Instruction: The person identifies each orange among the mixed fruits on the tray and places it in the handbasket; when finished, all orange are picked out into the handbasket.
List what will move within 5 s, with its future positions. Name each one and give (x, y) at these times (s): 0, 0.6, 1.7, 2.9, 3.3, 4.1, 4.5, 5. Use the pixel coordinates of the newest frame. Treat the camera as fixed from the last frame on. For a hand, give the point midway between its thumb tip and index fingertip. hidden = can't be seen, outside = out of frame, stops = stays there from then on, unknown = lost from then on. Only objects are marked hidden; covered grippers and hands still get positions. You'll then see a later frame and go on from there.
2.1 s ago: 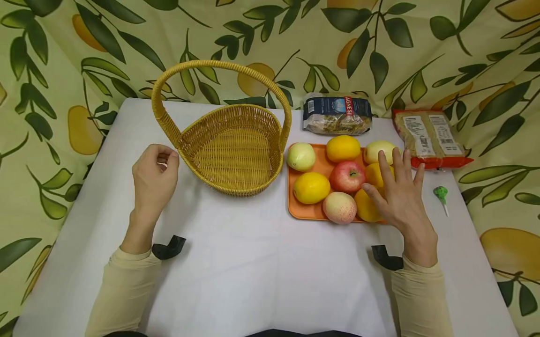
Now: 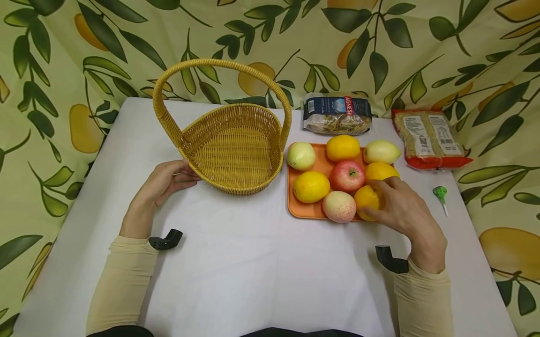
yellow-orange citrus fruit: (370, 203) (370, 203) (373, 191) (294, 168) (261, 153) (243, 132) (245, 133) (247, 129)
right hand: (370, 198) (370, 202) (375, 186) (294, 171) (260, 156) (242, 125) (245, 129) (250, 130)

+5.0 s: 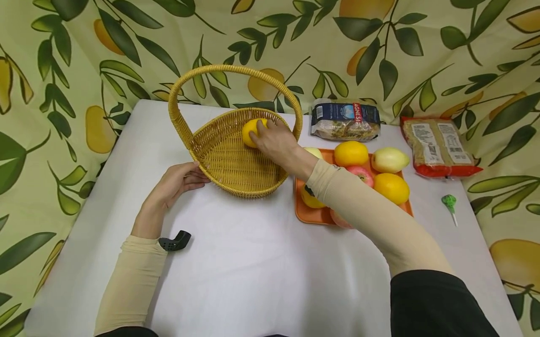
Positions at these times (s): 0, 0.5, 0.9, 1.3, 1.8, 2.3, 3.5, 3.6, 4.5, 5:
yellow-orange citrus fruit: (391, 188) (391, 188) (391, 188) (391, 188) (391, 188) (389, 187) (391, 182) (391, 179) (325, 166) (263, 159)
right hand: (259, 134) (259, 136) (263, 143) (301, 153) (385, 166) (393, 186) (396, 182) (396, 180) (325, 171) (262, 160)

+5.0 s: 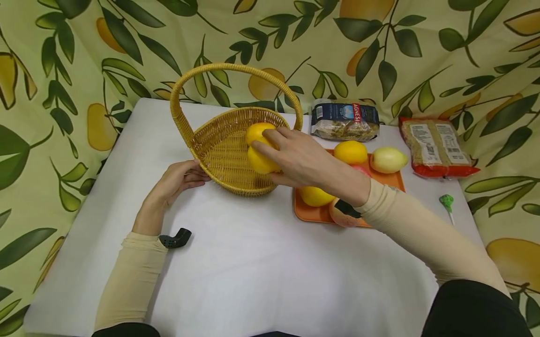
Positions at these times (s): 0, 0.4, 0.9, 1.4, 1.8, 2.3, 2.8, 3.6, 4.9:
yellow-orange citrus fruit: (264, 157) (230, 137) (224, 134) (226, 144) (227, 142) (227, 139) stops
right hand: (263, 158) (228, 140) (223, 134) (226, 134) (230, 134) (230, 134) (253, 154) (362, 161) (342, 152)

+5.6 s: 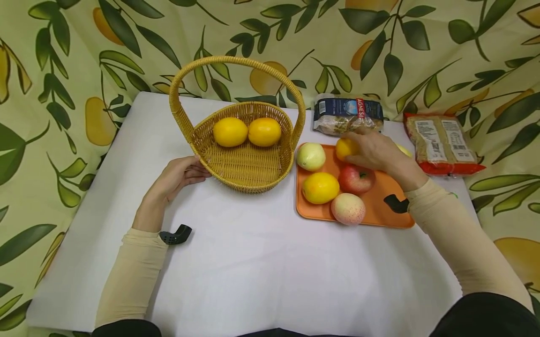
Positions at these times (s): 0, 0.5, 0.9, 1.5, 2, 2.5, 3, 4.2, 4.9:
yellow-orange citrus fruit: (349, 149) (353, 143) (340, 144) (301, 156) (264, 155) (241, 161) (233, 159) (221, 157) (223, 157)
right hand: (347, 148) (352, 143) (337, 147) (299, 160) (258, 156) (234, 161) (228, 159) (228, 162) (248, 155)

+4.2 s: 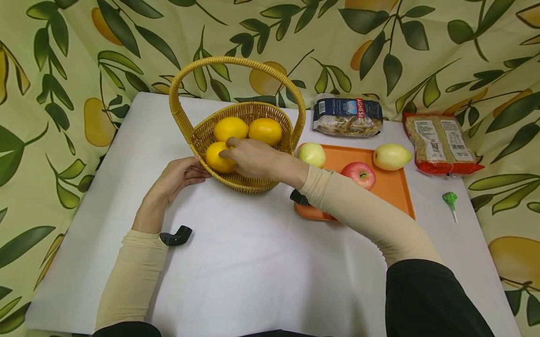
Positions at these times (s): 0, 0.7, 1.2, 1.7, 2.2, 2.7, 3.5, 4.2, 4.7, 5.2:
yellow-orange citrus fruit: (323, 192) (323, 192) (323, 192) (323, 192) (323, 192) (321, 191) (320, 190) (315, 176) (293, 163) (273, 155)
right hand: (228, 162) (248, 156) (314, 163) (320, 183) (316, 193) (314, 196) (314, 195) (310, 182) (289, 167) (268, 159)

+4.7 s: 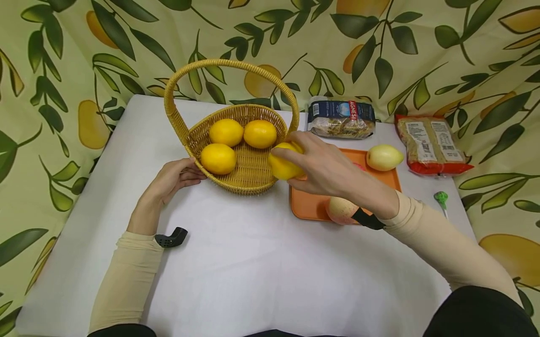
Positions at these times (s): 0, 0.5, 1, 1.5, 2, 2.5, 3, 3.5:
yellow-orange citrus fruit: (286, 161) (267, 155) (258, 162) (253, 168) stops
right hand: (283, 167) (263, 159) (256, 165) (259, 165) (258, 164) (258, 164) (288, 161) (340, 165)

